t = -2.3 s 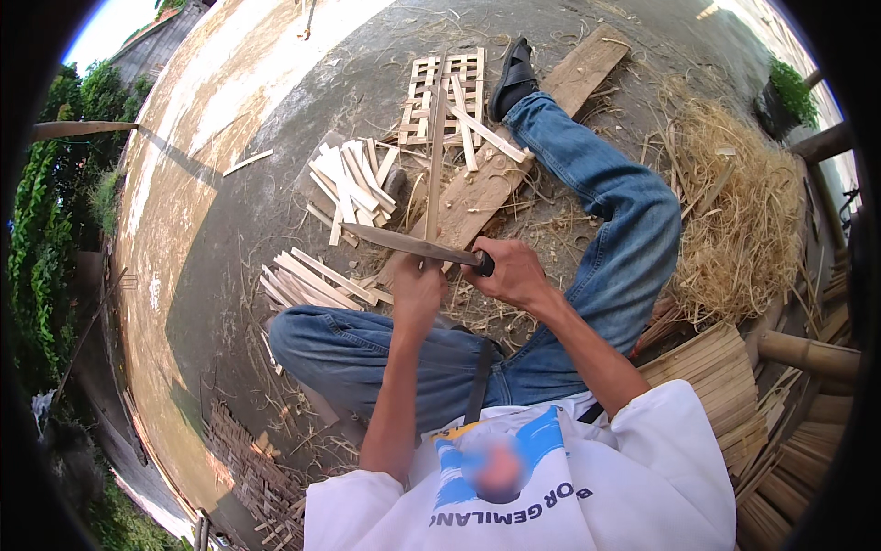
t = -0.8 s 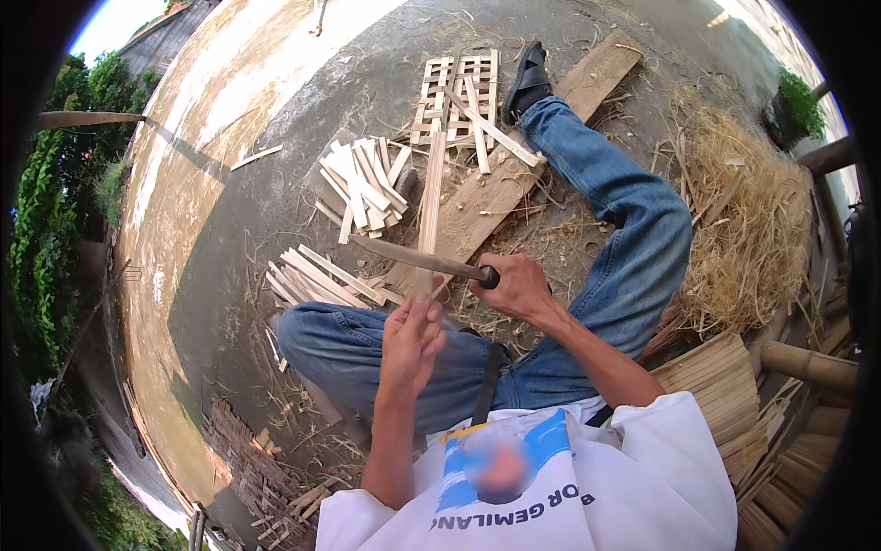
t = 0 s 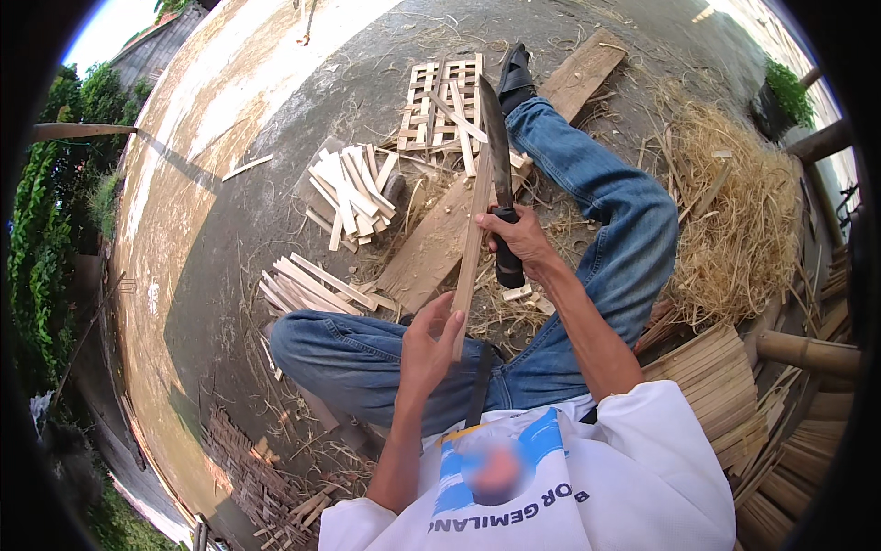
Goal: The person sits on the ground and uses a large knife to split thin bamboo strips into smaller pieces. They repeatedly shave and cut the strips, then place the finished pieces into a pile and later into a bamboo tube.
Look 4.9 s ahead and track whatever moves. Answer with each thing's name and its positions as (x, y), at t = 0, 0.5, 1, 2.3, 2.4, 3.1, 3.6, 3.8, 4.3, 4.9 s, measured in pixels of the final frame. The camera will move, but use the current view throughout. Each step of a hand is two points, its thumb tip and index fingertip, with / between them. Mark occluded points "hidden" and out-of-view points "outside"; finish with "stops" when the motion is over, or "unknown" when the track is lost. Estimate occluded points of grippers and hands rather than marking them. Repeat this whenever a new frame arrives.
large knife with black handle: (501, 179) (474, 190) (439, 250) (474, 252) (467, 250) (406, 258) (454, 247) (473, 244) (454, 240) (479, 219)
wide pale bamboo strip: (471, 248) (406, 206) (388, 211) (388, 215) (382, 215) (391, 210) (384, 215) (384, 210) (384, 204) (401, 173)
left hand: (457, 306)/(446, 289) (370, 174)/(365, 166) (337, 209)/(324, 196) (334, 218)/(319, 204) (332, 217)/(317, 203) (339, 212)/(344, 210) (333, 216)/(332, 212) (336, 211)/(338, 207) (338, 201)/(337, 197) (403, 168)/(408, 172)
right hand: (476, 218)/(481, 219) (466, 228)/(482, 232) (435, 271)/(448, 280) (466, 269)/(477, 286) (467, 266)/(477, 286) (407, 268)/(425, 279) (460, 267)/(472, 276) (473, 264)/(484, 280) (464, 264)/(476, 274) (477, 251)/(492, 258)

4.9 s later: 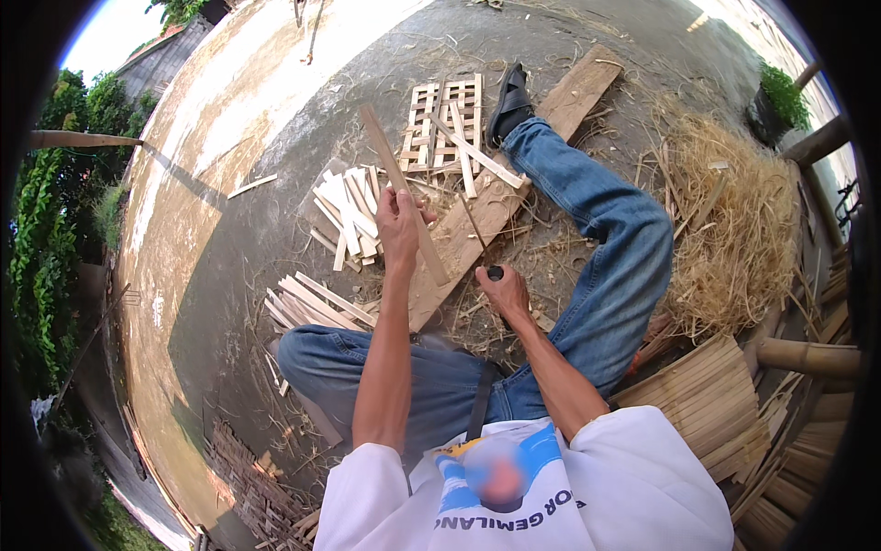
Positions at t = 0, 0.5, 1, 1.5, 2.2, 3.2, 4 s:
large knife with black handle: (480, 240) (435, 240) (457, 213) (492, 218) (458, 253) (465, 268) (459, 261)
wide pale bamboo strip: (405, 196) (420, 254) (418, 303) (431, 277) (427, 256) (419, 272) (425, 263)
left hand: (406, 190)/(412, 194) (432, 252)/(438, 255) (426, 303)/(431, 306) (427, 286)/(435, 286) (405, 233)/(412, 241) (392, 238)/(389, 228) (377, 237)/(390, 241)
right hand: (479, 271)/(494, 278) (482, 257)/(491, 253) (488, 247)/(500, 247) (489, 249)/(498, 256) (451, 294)/(456, 289) (456, 303)/(466, 304) (461, 294)/(476, 297)

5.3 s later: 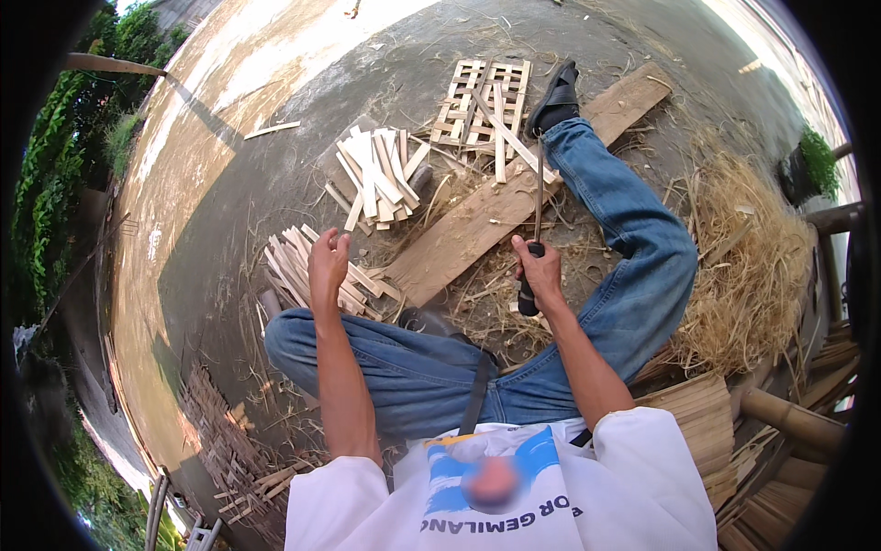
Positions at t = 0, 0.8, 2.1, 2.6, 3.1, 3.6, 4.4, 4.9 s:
large knife with black handle: (537, 225) (558, 247) (487, 227) (495, 238) (476, 253) (477, 262) stops
narrow brown-backed bamboo strip: (500, 134) (488, 139) (452, 214) (441, 189) (427, 197) (431, 202) (417, 199) (419, 200)
left hand: (346, 237)/(331, 230) (492, 176)/(482, 174) (418, 168)/(417, 164) (395, 159)/(391, 158) (378, 167)/(375, 170) (388, 170)/(384, 173) (377, 173)/(373, 172) (384, 174)/(380, 176)
right hand: (514, 237)/(520, 250) (530, 268)/(535, 278) (469, 265)/(473, 267) (480, 265)/(491, 268) (485, 270)/(493, 286) (489, 278)/(501, 295) stops

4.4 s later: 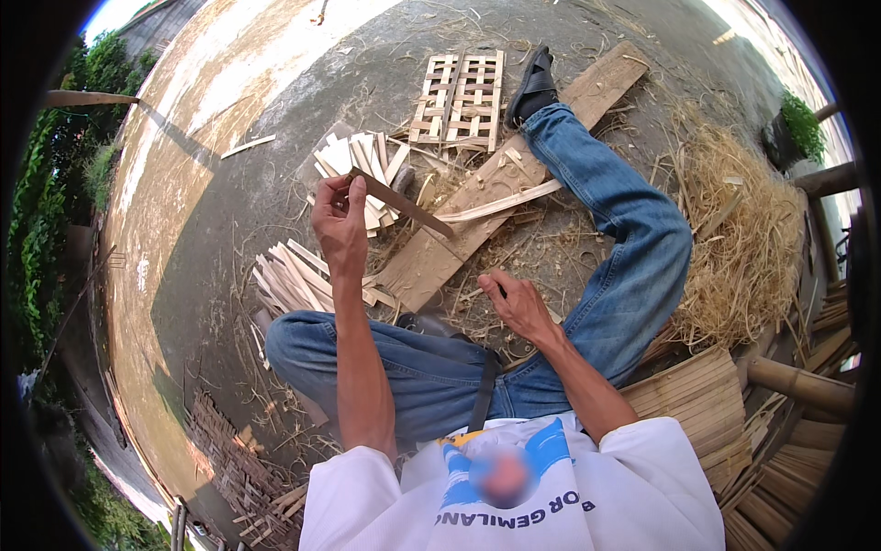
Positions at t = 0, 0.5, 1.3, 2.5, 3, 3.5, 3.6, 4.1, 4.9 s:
large knife with black handle: (465, 263) (465, 264) (448, 271) (458, 265) (472, 264) (488, 255) (485, 265) (474, 272) (451, 264)
narrow brown-backed bamboo strip: (403, 204) (406, 205) (414, 200) (423, 202) (346, 138) (377, 214) stops
left hand: (359, 180)/(355, 180) (367, 181)/(362, 183) (382, 173)/(380, 176) (394, 175)/(393, 170) (281, 94)/(285, 93) (309, 222)/(302, 212) (313, 233)/(306, 225) (316, 229)/(308, 222) (322, 224)/(314, 214)
right hand: (482, 278)/(494, 290) (482, 277)/(495, 291) (456, 291)/(458, 300) (467, 273)/(469, 297) (481, 263)/(480, 294) (478, 261)/(480, 271) (483, 262)/(478, 279) (475, 266)/(465, 288) (445, 257)/(439, 283)

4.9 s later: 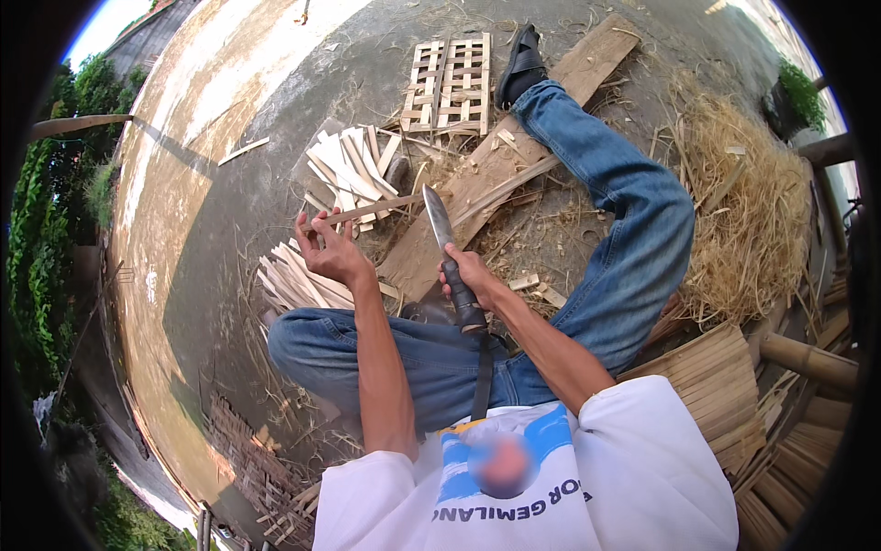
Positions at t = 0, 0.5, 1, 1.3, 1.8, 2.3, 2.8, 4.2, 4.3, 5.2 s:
large knife with black handle: (449, 251) (463, 277) (414, 218) (464, 197) (543, 161) (399, 239) (409, 242) (445, 246) (445, 245) (470, 203)
narrow brown-backed bamboo strip: (376, 208) (334, 204) (279, 229) (282, 214) (376, 196) (377, 195) (373, 197) (378, 201) (377, 200) (379, 210)
left hand: (315, 222)/(307, 213) (278, 214)/(261, 210) (227, 255)/(214, 255) (217, 273)/(211, 267) (313, 199)/(313, 190) (326, 201)/(333, 200) (321, 200)/(327, 197) (328, 201)/(322, 191) (326, 201)/(321, 191) (314, 185)/(322, 170)
right hand: (441, 244)/(438, 271) (463, 298)/(470, 298) (411, 236)/(427, 231) (447, 212)/(460, 219) (516, 187)/(537, 158) (409, 262)/(406, 229) (429, 262)/(424, 234) (440, 256)/(437, 230) (440, 253)/(437, 229) (461, 233)/(472, 230)

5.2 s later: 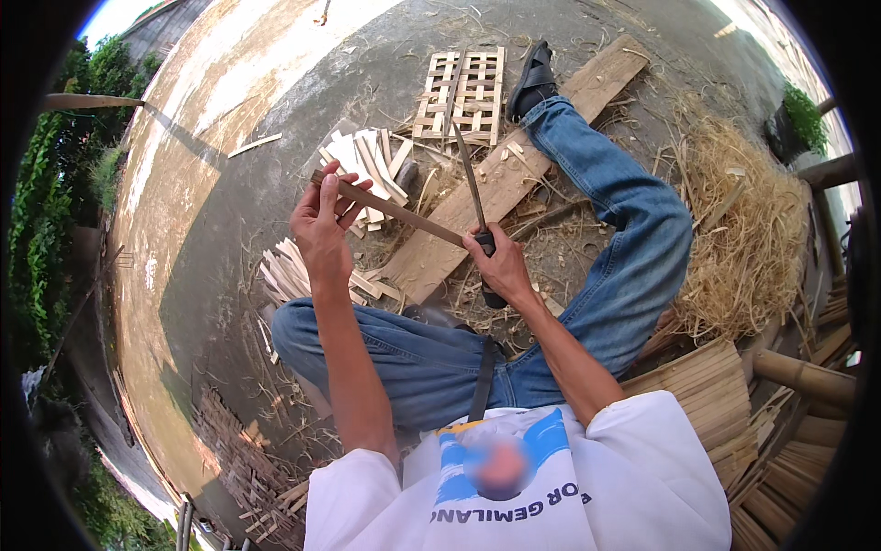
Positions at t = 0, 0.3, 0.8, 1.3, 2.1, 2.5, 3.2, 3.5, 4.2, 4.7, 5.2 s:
large knife with black handle: (478, 211) (473, 223) (439, 230) (462, 196) (495, 222) (492, 234) (433, 258) (450, 254) (464, 251) (456, 255) (479, 252)
narrow brown-backed bamboo strip: (391, 209) (389, 194) (425, 193) (432, 251) (372, 180) (390, 201) (407, 218) (402, 222) (408, 215) (412, 208) (416, 206)
left hand: (331, 179)/(339, 166) (433, 226)/(429, 216) (429, 241)/(434, 235) (434, 266)/(437, 251) (395, 191)/(400, 182) (376, 189)/(377, 183) (350, 224)/(360, 242) (344, 223)/(364, 240) (350, 212)/(367, 228) (356, 200)/(370, 193) (361, 199)/(369, 186)
right hand: (467, 238)/(478, 237) (459, 247)/(468, 248) (483, 246)/(497, 240) (498, 227)/(508, 228) (489, 243)/(503, 238) (485, 260)/(501, 254) (431, 275)/(441, 285) (443, 277)/(453, 283) (474, 273)/(488, 283) (471, 281)/(483, 289) (480, 275)/(491, 286)

